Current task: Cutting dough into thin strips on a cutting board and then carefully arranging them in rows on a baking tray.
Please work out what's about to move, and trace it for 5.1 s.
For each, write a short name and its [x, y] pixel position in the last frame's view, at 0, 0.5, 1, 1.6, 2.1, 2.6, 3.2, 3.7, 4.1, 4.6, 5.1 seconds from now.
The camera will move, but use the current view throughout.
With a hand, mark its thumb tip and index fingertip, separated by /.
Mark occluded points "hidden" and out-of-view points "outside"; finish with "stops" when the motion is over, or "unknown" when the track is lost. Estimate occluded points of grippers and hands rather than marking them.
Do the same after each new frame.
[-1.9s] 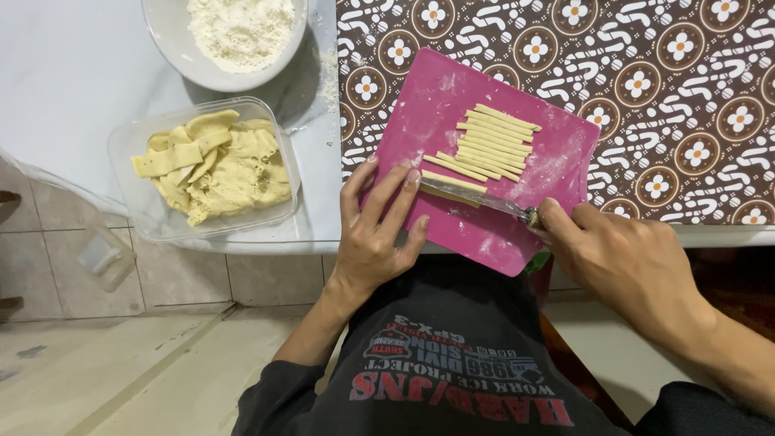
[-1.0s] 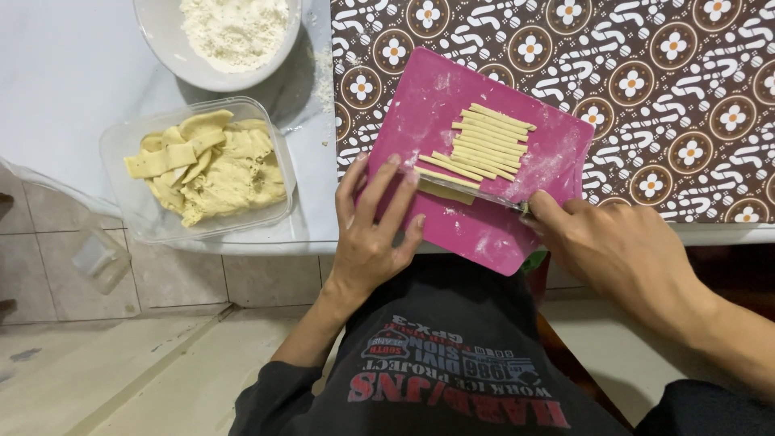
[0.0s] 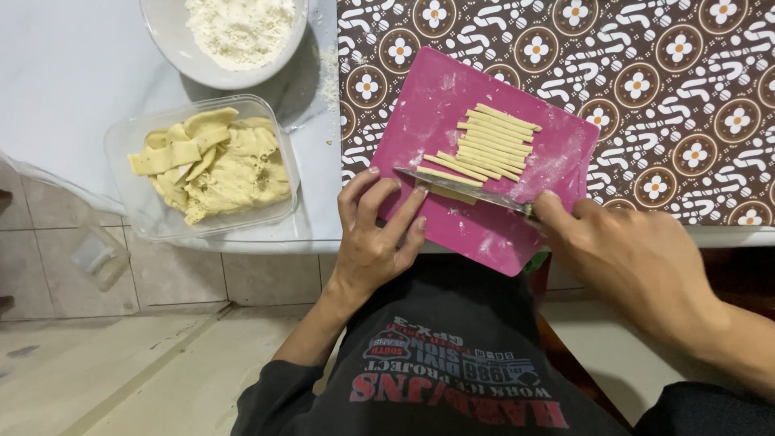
left hand: [422, 214]/[421, 189] [420, 214]/[415, 187] [420, 213]/[413, 185] [418, 212]/[400, 176] [418, 212]/[405, 174] [417, 212]/[407, 175] [418, 207]/[406, 172] [417, 208]/[408, 171] [418, 209]/[403, 170] [420, 210]/[405, 169] [416, 212]/[400, 173]
right hand: [570, 226]/[559, 207] [561, 219]/[557, 207] [542, 217]/[547, 207] [555, 222]/[550, 211] [542, 231]/[546, 213] [540, 229]/[543, 208] [544, 226]/[555, 215] [533, 227]/[555, 220] [533, 225]/[550, 216] [527, 231]/[550, 228] [550, 224]/[550, 217]

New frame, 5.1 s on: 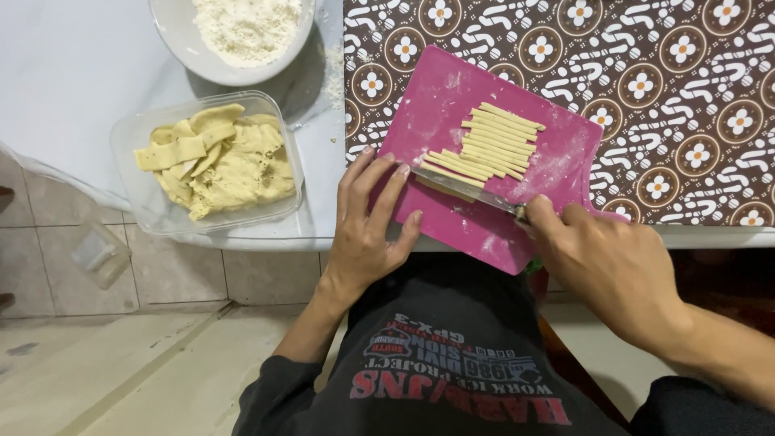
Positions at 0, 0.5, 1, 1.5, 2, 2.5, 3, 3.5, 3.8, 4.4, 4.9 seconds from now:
kitchen knife with wooden handle: [492, 200] [490, 201] [488, 208] [487, 207] [486, 204] [485, 203] [484, 201] [522, 200] [542, 186] [595, 115] [547, 80]
thin dough strip: hidden hidden [447, 182] [447, 182] [447, 182] [447, 182] [447, 182] [486, 187] [497, 188] stops
left hand: [419, 208]/[404, 169] [419, 207]/[409, 169] [420, 208]/[408, 174] [416, 205]/[410, 171] [419, 204]/[409, 167] [415, 204]/[405, 166] [412, 206]/[392, 166] [408, 207]/[399, 182] [418, 208]/[415, 184] [468, 212]/[457, 169] [477, 223]/[475, 189]
right hand: [553, 221]/[554, 214] [543, 225]/[555, 217] [531, 237]/[547, 215] [538, 226]/[555, 229] [535, 223]/[551, 231] [550, 227]/[555, 225] [521, 230]/[533, 201] [570, 230]/[583, 219] [585, 220]/[600, 209] [624, 156]/[649, 139] [582, 118]/[606, 94]

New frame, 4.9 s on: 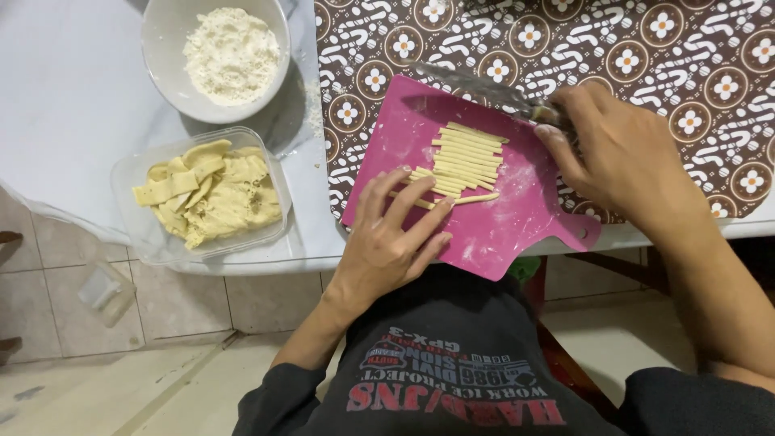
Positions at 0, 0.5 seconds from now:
kitchen knife with wooden handle: [504, 98] [435, 70]
right hand: [538, 130]/[559, 108] [484, 99]/[494, 68]

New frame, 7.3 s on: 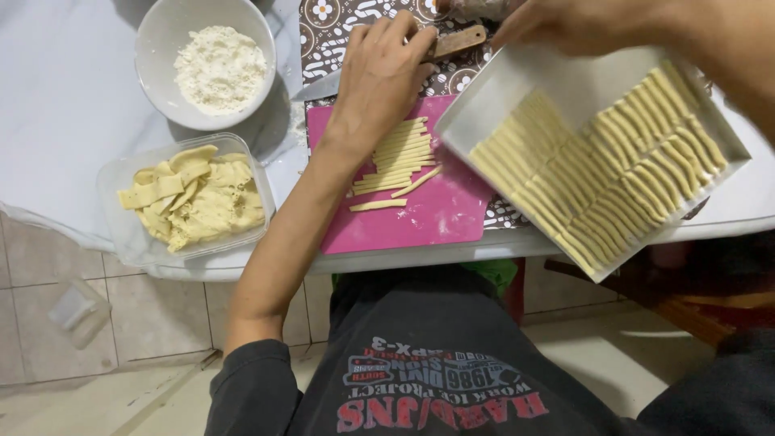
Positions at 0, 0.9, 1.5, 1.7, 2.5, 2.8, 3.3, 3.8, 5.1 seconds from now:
metal baking tray with rows of dough strips: [591, 143] [575, 139] [584, 146] stops
thin dough strip: [378, 205] [378, 205] [378, 205] [378, 205] [347, 194] [359, 196] [389, 203] [482, 200] [535, 140]
left hand: [427, 64]/[425, 44] [456, 158]/[466, 121] [444, 168]/[441, 149] [372, 150]/[370, 142] [356, 206]/[346, 203] [359, 208]/[360, 207] [380, 222]/[389, 219] [467, 215]/[477, 214] [496, 159]/[496, 165]
right hand: [521, 49]/[483, 68] [749, 137]/[745, 154] [717, 175]/[721, 154] unknown

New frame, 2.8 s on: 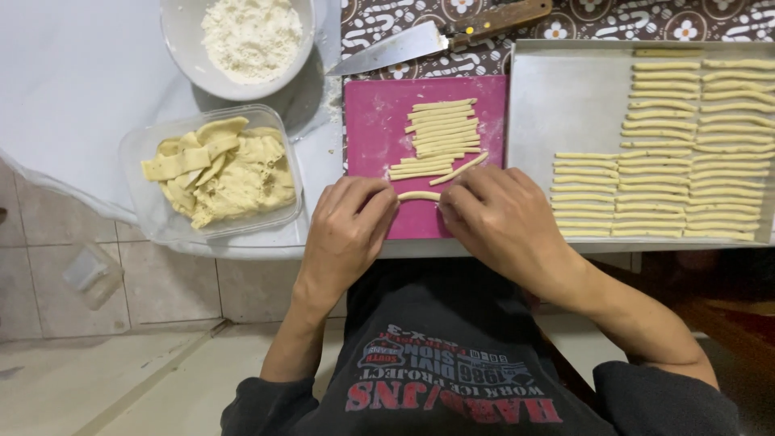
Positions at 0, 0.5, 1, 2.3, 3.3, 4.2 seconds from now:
thin dough strip: [419, 195] [450, 205] [565, 214] [598, 140] [593, 143] [583, 148]
left hand: [399, 200]/[399, 199] [423, 216]/[433, 214] [530, 219]/[544, 220] [551, 154]/[550, 161] [560, 172]/[565, 145] [520, 170]/[533, 162]
right hand: [446, 202]/[450, 200] [451, 210]/[449, 200] [524, 219]/[511, 195] [615, 155]/[609, 132] [613, 155]/[598, 136] outside

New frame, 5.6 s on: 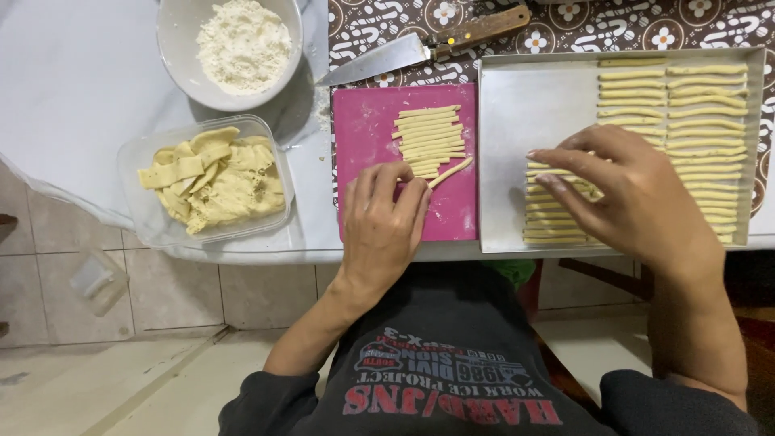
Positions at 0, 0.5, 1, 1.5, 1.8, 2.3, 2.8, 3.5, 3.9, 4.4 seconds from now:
thin dough strip: [451, 172] [443, 219] [525, 192] [556, 140] [556, 139] [560, 140] [572, 140] [564, 140] [566, 142] [548, 143]
left hand: [426, 187]/[418, 188] [446, 226]/[446, 218] [513, 197]/[515, 190] [519, 138]/[526, 144] [513, 132]/[520, 141] [524, 142]/[527, 146] [551, 159]/[558, 137] [537, 160]/[528, 147] [539, 170]/[543, 143] [501, 134]/[506, 148]
right hand: [545, 185]/[533, 159] [436, 238]/[431, 205] [540, 209]/[531, 188] [579, 144]/[574, 130] [578, 146]/[575, 124] [589, 144]/[584, 132] [609, 137]/[593, 128] [614, 141]/[596, 128] [608, 141]/[587, 130] [573, 148]/[566, 133]

